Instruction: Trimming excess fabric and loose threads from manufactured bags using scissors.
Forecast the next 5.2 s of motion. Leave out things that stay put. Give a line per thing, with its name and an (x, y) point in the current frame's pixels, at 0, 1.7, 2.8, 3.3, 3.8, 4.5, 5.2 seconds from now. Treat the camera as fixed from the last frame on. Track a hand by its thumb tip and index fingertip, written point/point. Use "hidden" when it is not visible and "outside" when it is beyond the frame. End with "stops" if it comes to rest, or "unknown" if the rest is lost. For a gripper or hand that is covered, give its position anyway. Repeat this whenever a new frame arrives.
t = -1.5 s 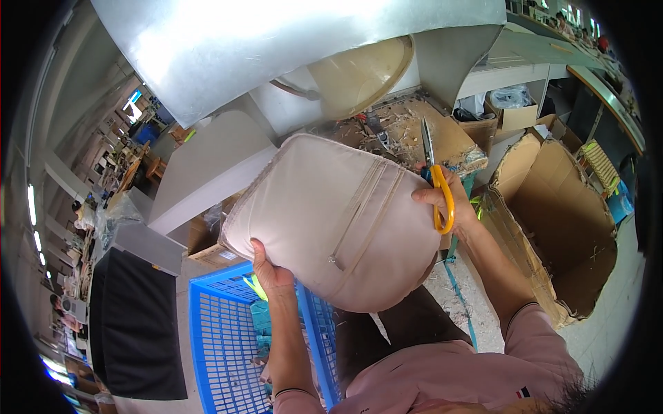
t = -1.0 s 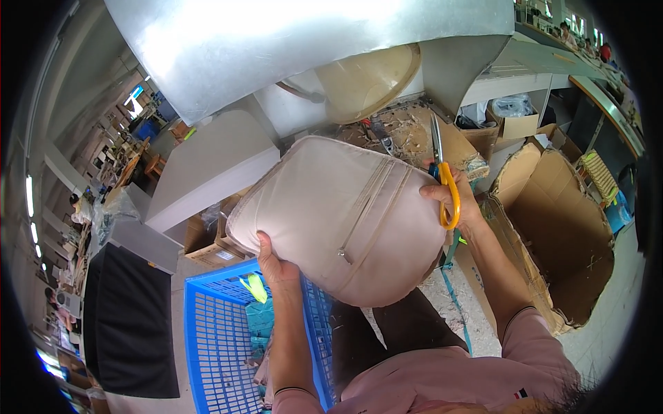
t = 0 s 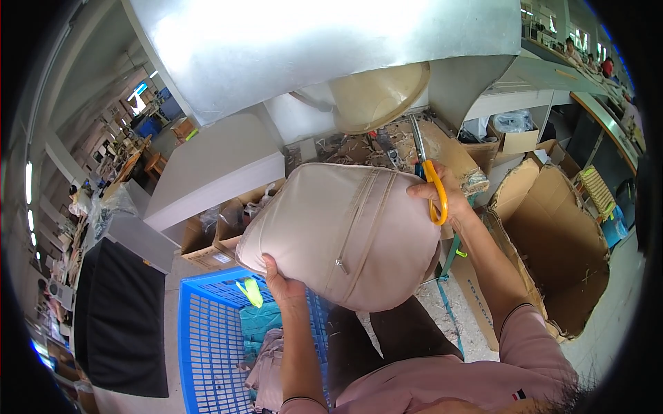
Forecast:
yellow-handled scissors: (427, 170) hidden hidden hidden (462, 296) (415, 312) (434, 314)
beige backpack panel with straps: hidden (287, 381) (287, 381) (280, 386) (245, 362) (342, 361) (362, 351)
left hand: (263, 254)/(273, 242) (398, 339)/(397, 331) (308, 362)/(305, 355) (291, 386)/(290, 387) (228, 384)/(224, 379) (257, 332)/(249, 323) (287, 318)/(278, 309)
right hand: (409, 194)/(412, 164) (561, 233)/(556, 215) (500, 306)/(503, 296) (497, 304)/(498, 291) (462, 310)/(461, 291) (413, 339)/(405, 311) (433, 347)/(424, 300)

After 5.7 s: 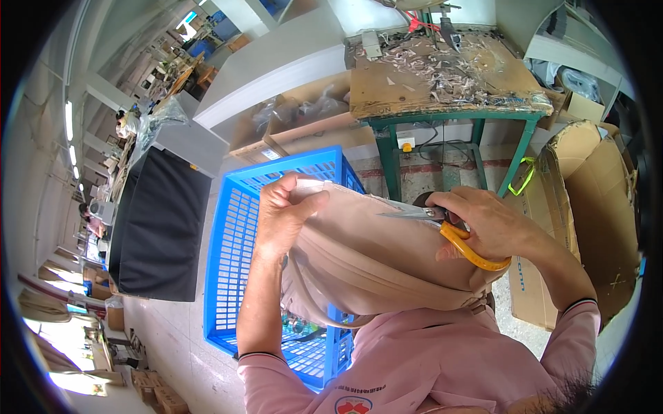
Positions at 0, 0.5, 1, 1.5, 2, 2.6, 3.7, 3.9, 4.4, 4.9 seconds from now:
yellow-handled scissors: (443, 221) (433, 226) (418, 228) (416, 231) (408, 218) (412, 209) (422, 206) (422, 202) (436, 195) (446, 181)
beige backpack panel with straps: (381, 254) (374, 259) (369, 263) (370, 265) (373, 265) (379, 262) (385, 261) (387, 260) (389, 262) (403, 250)
left hand: (326, 197)/(322, 189) (316, 207)/(313, 197) (314, 214)/(309, 204) (319, 218)/(315, 209) (334, 213)/(319, 187) (355, 212)/(331, 170) (347, 211)/(342, 180) (348, 209)/(347, 200) (361, 208)/(357, 203) (383, 191)/(380, 188)
right hand: (439, 261)/(438, 204) (427, 259)/(435, 217) (411, 258)/(421, 219) (407, 259)/(415, 221) (404, 253)/(407, 202) (404, 244)/(410, 199) (416, 235)/(421, 196) (419, 234)/(422, 189) (435, 225)/(438, 183) (446, 211)/(444, 170)

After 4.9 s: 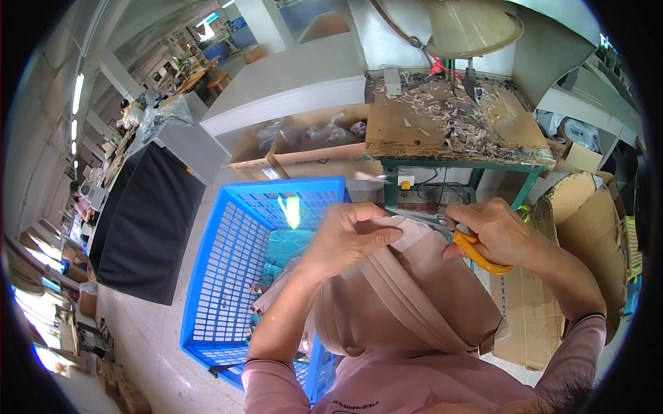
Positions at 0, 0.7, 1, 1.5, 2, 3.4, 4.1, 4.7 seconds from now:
yellow-handled scissors: (453, 229) (469, 213) (466, 216) (467, 225) (463, 215) (470, 221) (471, 225) (476, 178)
beige backpack panel with straps: (406, 290) (429, 255) (426, 256) (423, 255) (424, 256) (406, 261) (411, 263) (410, 172)
left hand: (395, 233)/(392, 230) (416, 201)/(414, 194) (412, 201)/(408, 196) (406, 203)/(403, 194) (407, 203)/(406, 196) (353, 226)/(354, 207) (354, 233)/(352, 213) (380, 111)/(383, 105)
right hand: (449, 257)/(452, 218) (461, 244)/(467, 200) (457, 242)/(466, 207) (454, 251)/(459, 212) (455, 244)/(461, 204) (458, 258)/(464, 204) (461, 253)/(472, 210) (451, 192)/(460, 175)

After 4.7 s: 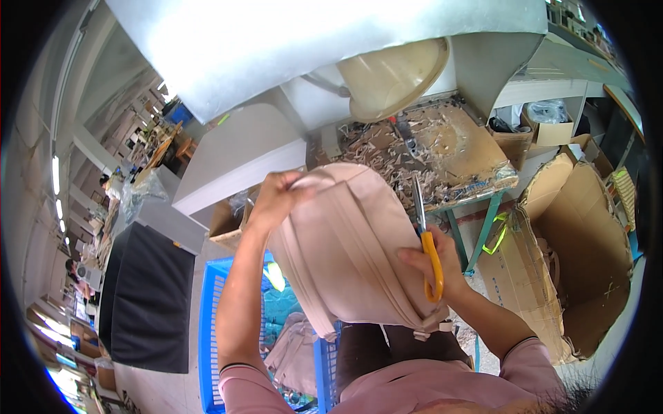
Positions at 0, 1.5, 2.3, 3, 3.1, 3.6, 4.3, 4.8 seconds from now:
yellow-handled scissors: (426, 234) (454, 287) (423, 264) (397, 331) (420, 306) (398, 270) (390, 283) (396, 289)
beige backpack panel with straps: (354, 248) (356, 281) (329, 321) (327, 314) (328, 316) (340, 322) (347, 332) (351, 339)
left hand: (314, 194)/(317, 185) (295, 298)/(296, 285) (291, 316)/(291, 306) (278, 316)/(276, 303) (277, 318)/(276, 305) (295, 320)/(297, 309) (317, 326)/(318, 310) (329, 330)/(331, 314)
right hand: (399, 258)/(409, 233) (425, 308)/(433, 275) (419, 294)/(413, 247) (390, 335)/(384, 309) (400, 322)/(404, 279) (402, 307)/(385, 253) (404, 308)/(396, 274) (408, 304)/(403, 273)

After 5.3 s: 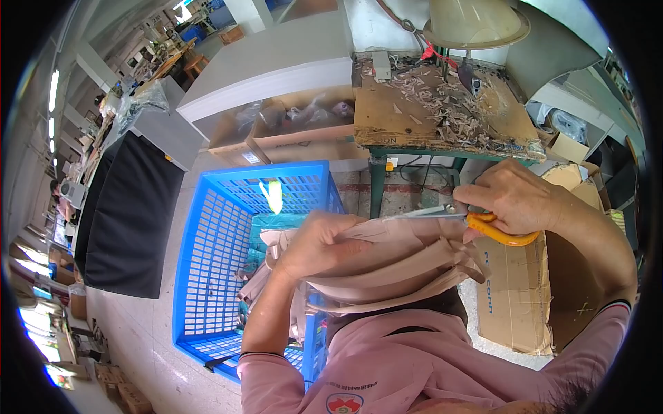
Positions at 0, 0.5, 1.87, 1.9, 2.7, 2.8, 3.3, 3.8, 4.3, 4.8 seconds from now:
yellow-handled scissors: (463, 214) (457, 204) (467, 152) (471, 147) (485, 137) (489, 142) (514, 193) (502, 220) (508, 212) (493, 203)
beige backpack panel with straps: (388, 262) (390, 263) (371, 171) (373, 161) (396, 116) (398, 119) (430, 205) (415, 234) (432, 232) (424, 236)
left hand: (366, 248)/(370, 227) (374, 251)/(377, 230) (349, 127)/(341, 119) (355, 111)/(344, 101) (399, 69)/(393, 56) (404, 73)/(399, 60) (385, 184)/(387, 166) (343, 194)/(338, 177) (353, 184)/(347, 169) (343, 195)/(336, 181)
right hand: (469, 237)/(472, 203) (466, 241)/(457, 193) (447, 166)/(451, 154) (449, 157)/(452, 148) (463, 131)/(467, 127) (467, 136)/(469, 132) (498, 205)/(497, 185) (490, 237)/(480, 217) (506, 242)/(510, 193) (493, 233)/(491, 189)

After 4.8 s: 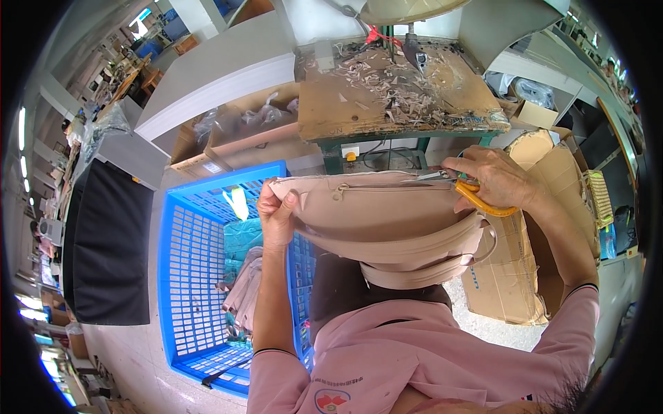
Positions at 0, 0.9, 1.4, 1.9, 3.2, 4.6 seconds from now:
yellow-handled scissors: (455, 180) (453, 175) (433, 189) (429, 188) (410, 186) (406, 145)
left hand: (294, 194)/(286, 181) (292, 205)/(282, 191) (292, 210)/(281, 194) (293, 212)/(282, 196) (297, 212)/(285, 195) (319, 213)/(304, 195)
right hand: (459, 212)/(451, 166) (457, 203)/(447, 163) (436, 215)/(432, 182) (443, 224)/(427, 176) (416, 209)/(414, 177) (404, 181)/(401, 145)

